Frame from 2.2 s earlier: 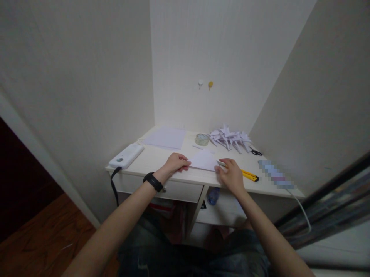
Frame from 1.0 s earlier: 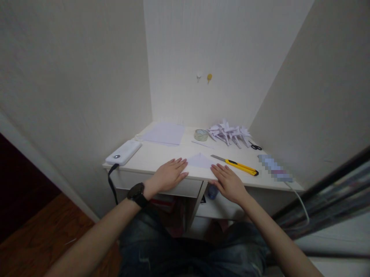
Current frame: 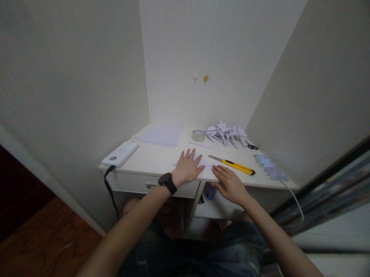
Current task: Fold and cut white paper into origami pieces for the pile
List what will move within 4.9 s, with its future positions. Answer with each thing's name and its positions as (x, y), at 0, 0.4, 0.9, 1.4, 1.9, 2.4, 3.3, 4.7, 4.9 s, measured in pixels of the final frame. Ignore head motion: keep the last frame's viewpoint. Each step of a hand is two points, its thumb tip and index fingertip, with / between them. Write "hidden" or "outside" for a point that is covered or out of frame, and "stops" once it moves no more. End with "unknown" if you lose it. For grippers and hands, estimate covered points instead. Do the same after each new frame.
yellow utility knife: (235, 165) (235, 165) (232, 163) (230, 164) (228, 166) (228, 168) (225, 170) stops
right hand: (214, 183)/(211, 170) (219, 184)/(215, 171) (227, 164)/(227, 159) (224, 164)/(222, 161) (222, 168)/(219, 165) (222, 170)/(218, 166) (219, 171)/(216, 168) stops

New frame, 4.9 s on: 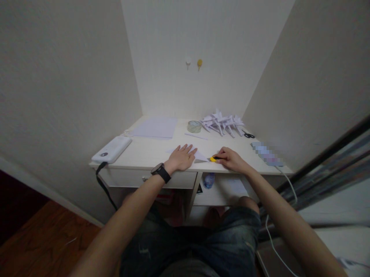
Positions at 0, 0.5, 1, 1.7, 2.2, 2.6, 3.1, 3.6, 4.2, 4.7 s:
folded white paper triangle: (197, 155) (196, 155) (194, 151) (190, 144) (186, 151) (190, 152) stops
yellow utility knife: (220, 159) (225, 160) (227, 156) (228, 156) (224, 155) (215, 157) (214, 157) (214, 159) stops
right hand: (216, 161)/(211, 157) (222, 160)/(216, 157) (224, 156)/(221, 154) (225, 156)/(222, 153) (220, 156)/(219, 152) (210, 157)/(209, 156) (209, 157)/(207, 155) (210, 161)/(206, 157) stops

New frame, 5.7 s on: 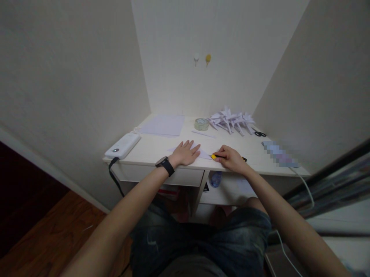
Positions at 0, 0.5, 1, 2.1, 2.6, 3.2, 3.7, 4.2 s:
folded white paper triangle: (198, 153) (197, 153) (199, 154) (188, 150) (197, 153) (201, 156) (203, 158) (204, 155)
yellow utility knife: (221, 157) (225, 158) (245, 151) (249, 163) (250, 147) (245, 146) stops
left hand: (200, 153)/(199, 145) (199, 153)/(199, 146) (199, 152)/(198, 145) (219, 182)/(216, 187) (211, 152)/(209, 146) (199, 158)/(197, 158) (198, 158)/(198, 157) (201, 156)/(204, 154)
right hand: (215, 159)/(211, 155) (220, 160)/(214, 157) (239, 153)/(234, 150) (225, 172)/(222, 162) (229, 143)/(227, 143) (232, 140)/(231, 142) stops

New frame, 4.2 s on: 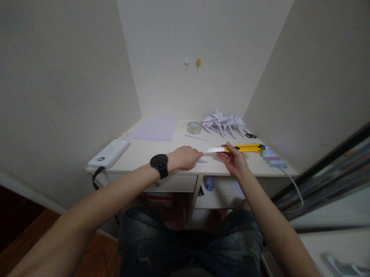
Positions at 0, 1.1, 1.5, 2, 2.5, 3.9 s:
yellow utility knife: (239, 148) (241, 148) (234, 146) (227, 144) (227, 145) (243, 150)
right hand: (226, 143)/(225, 144) (221, 152)/(223, 149) (226, 148)/(224, 148) (217, 149)/(215, 148) (215, 151)/(214, 149) (219, 154)/(221, 153)

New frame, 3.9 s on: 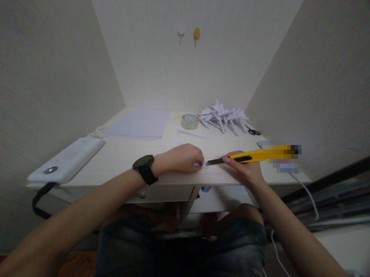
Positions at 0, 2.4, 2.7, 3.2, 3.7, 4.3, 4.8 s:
folded white paper triangle: (195, 165) (196, 166) (196, 166) (181, 163) stops
yellow utility knife: (256, 155) (257, 159) (257, 161) stops
left hand: (198, 166)/(201, 169) (199, 165)/(202, 168) (198, 166)/(203, 167) (199, 162)/(203, 159) (201, 163)/(200, 164) stops

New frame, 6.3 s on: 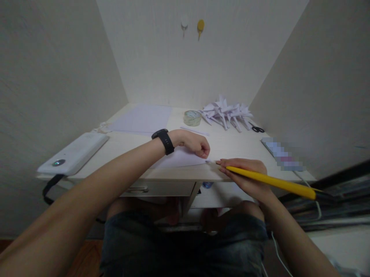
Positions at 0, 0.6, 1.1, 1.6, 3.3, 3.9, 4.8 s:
folded white paper triangle: (183, 158) (184, 160) (196, 160) hidden (188, 148) stops
yellow utility knife: (266, 179) (275, 163) (268, 155) (268, 155) (246, 154) (245, 156) (245, 158)
left hand: (203, 159)/(202, 160) (203, 161)/(203, 162) (192, 167)/(190, 158) unknown
right hand: (221, 167)/(219, 167) (234, 159)/(238, 156) (239, 151)/(245, 148) (239, 151)/(244, 149) (212, 155)/(216, 152) (209, 156)/(211, 156) (207, 156)/(210, 157)

